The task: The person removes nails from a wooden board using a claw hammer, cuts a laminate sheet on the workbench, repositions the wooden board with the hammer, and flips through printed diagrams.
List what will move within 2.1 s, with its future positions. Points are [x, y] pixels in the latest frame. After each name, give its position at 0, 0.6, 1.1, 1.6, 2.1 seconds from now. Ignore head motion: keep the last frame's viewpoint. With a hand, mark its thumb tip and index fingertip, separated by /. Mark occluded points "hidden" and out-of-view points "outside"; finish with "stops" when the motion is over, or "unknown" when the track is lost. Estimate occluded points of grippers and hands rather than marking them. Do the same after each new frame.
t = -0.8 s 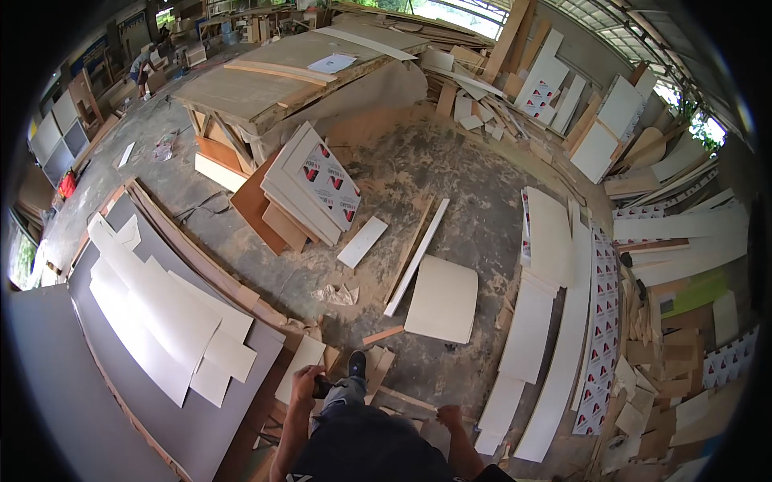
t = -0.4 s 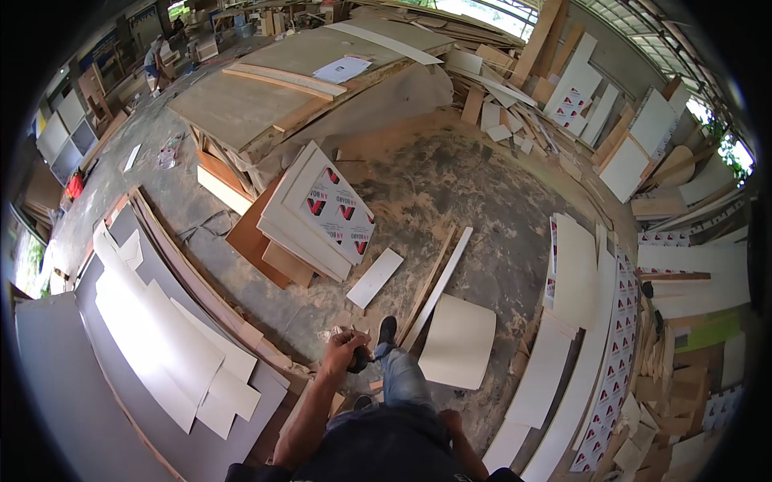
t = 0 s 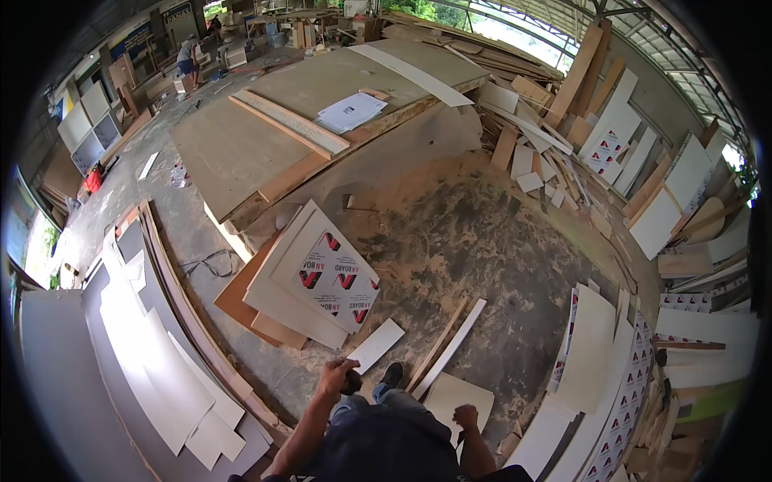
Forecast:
black tape measure: [350, 382] [385, 219] [382, 133] [364, 128] [350, 126]
left hand: [350, 355]/[352, 360] [385, 202]/[385, 206] [380, 122]/[374, 126] [355, 120]/[341, 122] [352, 123]/[336, 123]
right hand: [455, 401]/[456, 405] [430, 221]/[427, 224] [412, 124]/[412, 127] [378, 103]/[382, 100] [373, 102]/[376, 102]

